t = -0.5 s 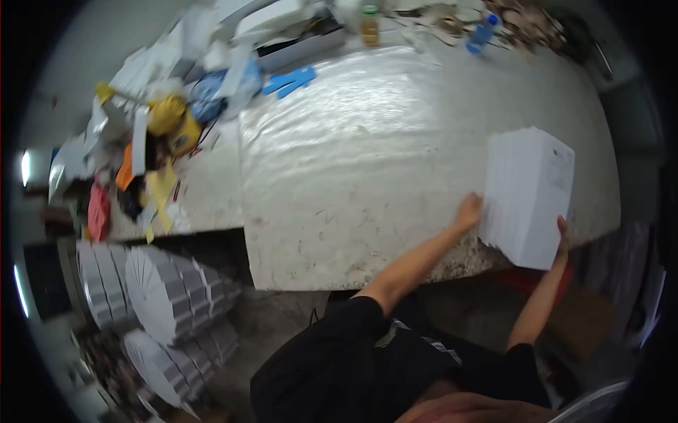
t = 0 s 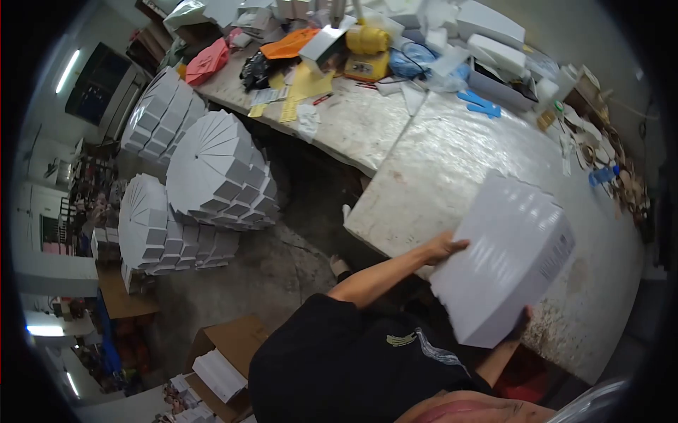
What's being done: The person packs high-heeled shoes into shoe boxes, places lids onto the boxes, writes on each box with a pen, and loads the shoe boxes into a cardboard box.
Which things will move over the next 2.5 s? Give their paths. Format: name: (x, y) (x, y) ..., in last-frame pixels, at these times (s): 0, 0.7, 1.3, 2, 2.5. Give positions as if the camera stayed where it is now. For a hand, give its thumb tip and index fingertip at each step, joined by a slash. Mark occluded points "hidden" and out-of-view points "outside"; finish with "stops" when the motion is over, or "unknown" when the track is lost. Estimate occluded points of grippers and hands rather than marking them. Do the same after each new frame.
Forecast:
stack of white shoe box lids: (502, 257) (218, 153) (215, 77) (223, 69) (223, 69)
left hand: (469, 241)/(474, 241) (199, 180)/(210, 178) (212, 73)/(211, 67) (161, 102)/(161, 96) (82, 267)/(78, 261)
right hand: (528, 308)/(523, 293) (205, 152)/(204, 122) (233, 75)/(226, 83) (228, 100)/(234, 99) (151, 237)/(154, 231)

